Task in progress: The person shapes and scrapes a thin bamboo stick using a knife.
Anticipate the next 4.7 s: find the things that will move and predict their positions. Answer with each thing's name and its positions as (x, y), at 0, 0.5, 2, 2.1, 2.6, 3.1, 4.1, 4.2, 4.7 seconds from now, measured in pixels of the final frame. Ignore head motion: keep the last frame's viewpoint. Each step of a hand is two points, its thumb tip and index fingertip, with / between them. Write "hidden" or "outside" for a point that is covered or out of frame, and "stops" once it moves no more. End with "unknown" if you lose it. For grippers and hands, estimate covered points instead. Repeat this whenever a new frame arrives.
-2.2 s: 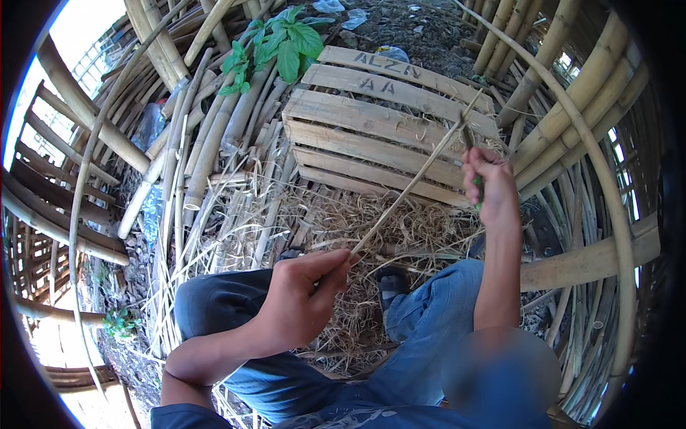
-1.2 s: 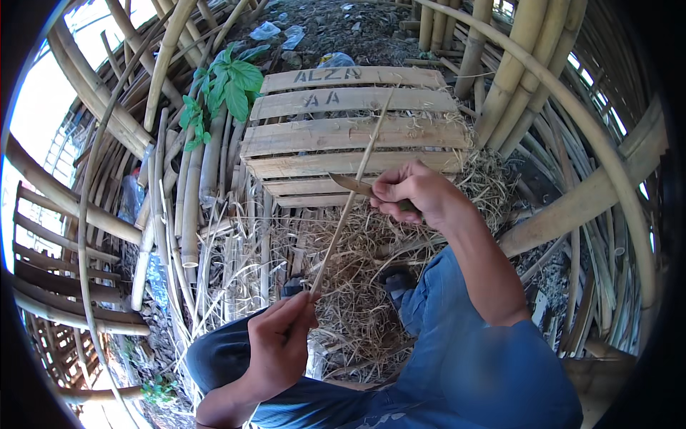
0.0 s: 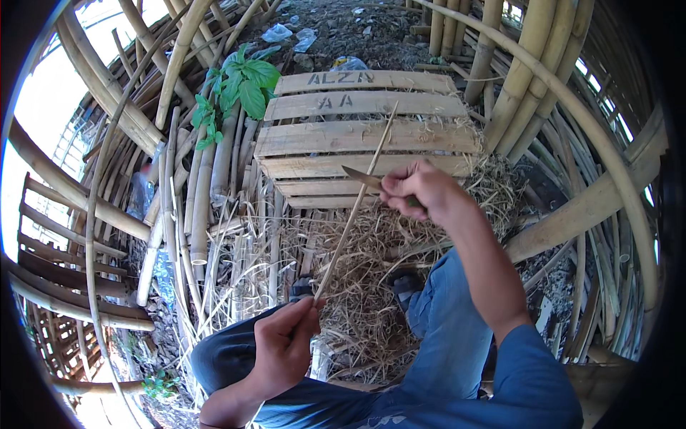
thin bamboo stick: (350, 220) (349, 220) (347, 227) (347, 224) (343, 221) (336, 258) (335, 262) stops
knife with green handle: (379, 184) (375, 199) (362, 204) (369, 188) (407, 137) (354, 189) (332, 298) stops
left hand: (315, 313)/(320, 303) (315, 314)/(320, 306) (310, 318)/(313, 311) (311, 314)/(314, 304) (306, 313)/(309, 302) (323, 303)/(338, 293) stops
right hand: (381, 195)/(387, 204) (379, 205)/(382, 215) (370, 211)/(362, 210) (382, 194)/(375, 192) (400, 160)/(396, 165) (340, 202)/(337, 211) (334, 302)/(343, 320) stops

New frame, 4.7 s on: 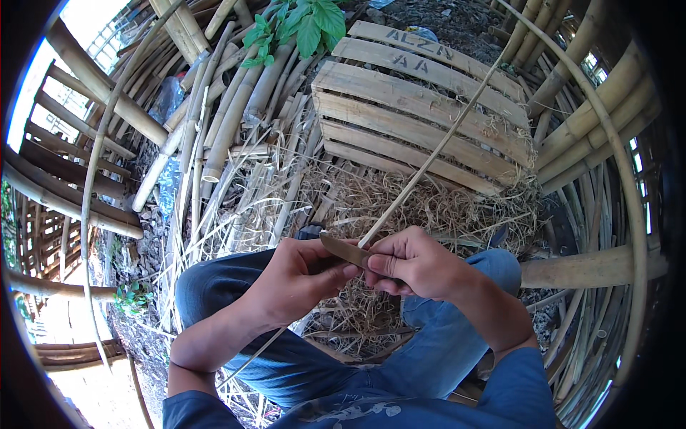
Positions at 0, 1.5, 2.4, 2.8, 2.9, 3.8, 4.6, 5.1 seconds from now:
thin bamboo stick: (379, 223) (391, 228) (389, 215) (377, 215) (393, 208) (396, 212) (390, 199) (401, 204)
knife with green handle: (362, 257) (437, 177) (377, 236) (407, 210) (391, 226) (385, 233) (435, 193) (374, 238)
left hand: (354, 269)/(366, 258) (372, 276)/(382, 261) (358, 259)/(370, 252) (347, 258)/(360, 254) (350, 260)/(362, 253) (348, 269)/(362, 257) (337, 263)/(351, 254) (355, 260)/(362, 268)
right hand: (365, 262)/(368, 282) (417, 179)/(414, 198) (383, 233)/(390, 264) (412, 208)/(418, 241) (397, 221)/(405, 254) (391, 233)/(393, 255) (442, 190)/(444, 223) (378, 236)/(385, 265)

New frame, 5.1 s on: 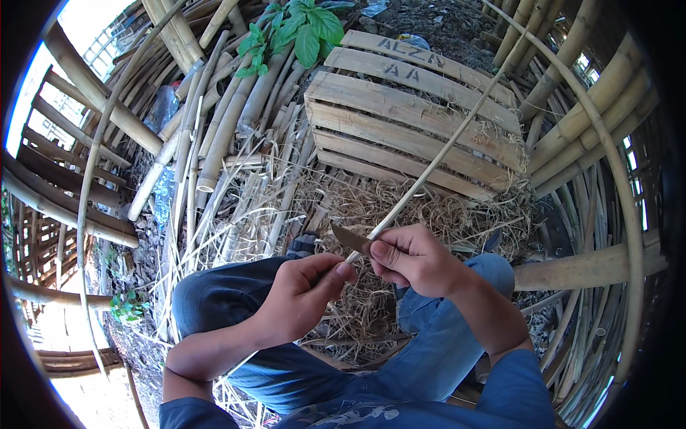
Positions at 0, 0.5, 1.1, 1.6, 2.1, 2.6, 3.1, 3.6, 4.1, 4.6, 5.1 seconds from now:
thin bamboo stick: (392, 213) (399, 198) (409, 192) (412, 191) (427, 190) (430, 194) (429, 200) (426, 191) (426, 201) (417, 196) (414, 196)
knife with green handle: (367, 247) (397, 211) (400, 211) (434, 182) (489, 147) (487, 161) (494, 162) (474, 158) (494, 150) (467, 178) (386, 222)
left hand: (348, 269)/(355, 276) (340, 269)/(345, 276) (337, 272)/(340, 281) (335, 278)/(336, 289) (331, 288)/(334, 294) (327, 299)/(329, 306) (330, 297)/(329, 301) (328, 285)/(329, 286) (330, 288)/(327, 292) (329, 279)/(325, 285) (332, 277)/(333, 272)
right hand: (370, 245)/(378, 273) (400, 215)/(405, 245) (410, 204)/(414, 231) (439, 184)/(442, 209) (482, 155)/(486, 175) (491, 153)/(494, 172) (488, 159)/(492, 173) (475, 157)/(476, 181) (500, 148)/(497, 167) (466, 183)/(465, 201) (387, 222)/(388, 251)

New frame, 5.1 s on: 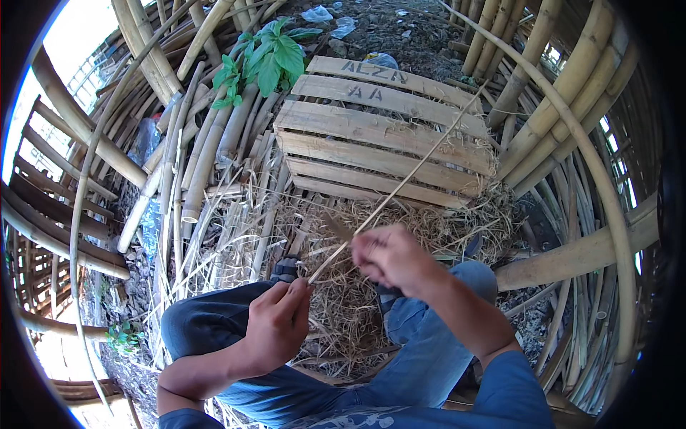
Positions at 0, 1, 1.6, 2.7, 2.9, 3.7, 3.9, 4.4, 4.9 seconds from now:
thin bamboo stick: (377, 211) (372, 210) (376, 207) (390, 212) (398, 214) (384, 213) (381, 221) (385, 216) (395, 230)
knife with green handle: (353, 238) (356, 246) (367, 235) (419, 197) (474, 156) (452, 163) (453, 159) (444, 148) (459, 147)
left hand: (307, 294)/(306, 289) (306, 296)/(304, 289) (304, 300)/(302, 292) (299, 313)/(300, 312) (298, 315)/(299, 316) (302, 304)/(301, 302) (307, 300)/(307, 299) (311, 310)/(313, 312) (313, 328)/(320, 337)
right hand: (353, 239)/(357, 266) (357, 246)/(364, 269) (376, 230)/(377, 249) (435, 187)/(438, 202) (473, 159)/(476, 177) (454, 157)/(451, 173) (443, 163)/(445, 172) (440, 151)/(447, 155) (465, 151)/(471, 149)

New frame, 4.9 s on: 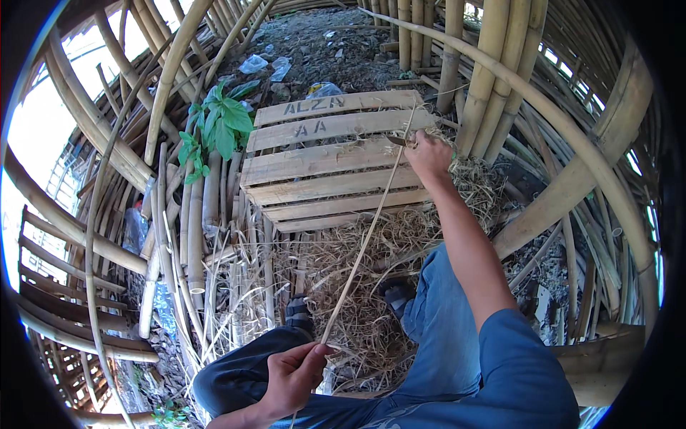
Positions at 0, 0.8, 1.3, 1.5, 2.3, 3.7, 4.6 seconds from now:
thin bamboo stick: (366, 242) (302, 238) (317, 257) (325, 260) (346, 257) (303, 266) (302, 278)
knife with green handle: (407, 144) (378, 150) (354, 151) (389, 158) (399, 140) (306, 280) (328, 238)
left hand: (323, 349)/(333, 355) (288, 345)/(301, 351) (285, 375)/(294, 379) (288, 380)/(297, 384) (304, 383)/(307, 381) (297, 280)/(308, 298) (297, 287)/(309, 309)
right hand: (414, 146)/(420, 141) (371, 138)/(374, 153) (354, 149)/(363, 154) (377, 129)/(374, 146) (372, 133)/(378, 141) (309, 281)/(317, 296) (330, 235)/(341, 253)

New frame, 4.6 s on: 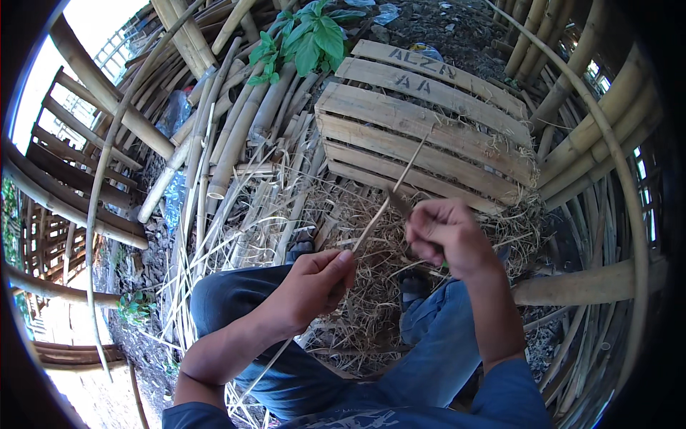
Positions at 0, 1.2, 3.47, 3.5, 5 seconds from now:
thin bamboo stick: (358, 243) (376, 233) (354, 237) stops
knife with green handle: (409, 213) (372, 247) (411, 189) (411, 189) (414, 182)
left hand: (347, 251)/(350, 281) (358, 257)/(366, 272) (351, 258)/(351, 259) (352, 259)/(352, 260) (348, 268)/(346, 266)
right hand: (413, 211)/(415, 237) (378, 244)/(383, 269) (419, 187)/(410, 209) (418, 187)/(408, 211) (402, 194)/(420, 202)

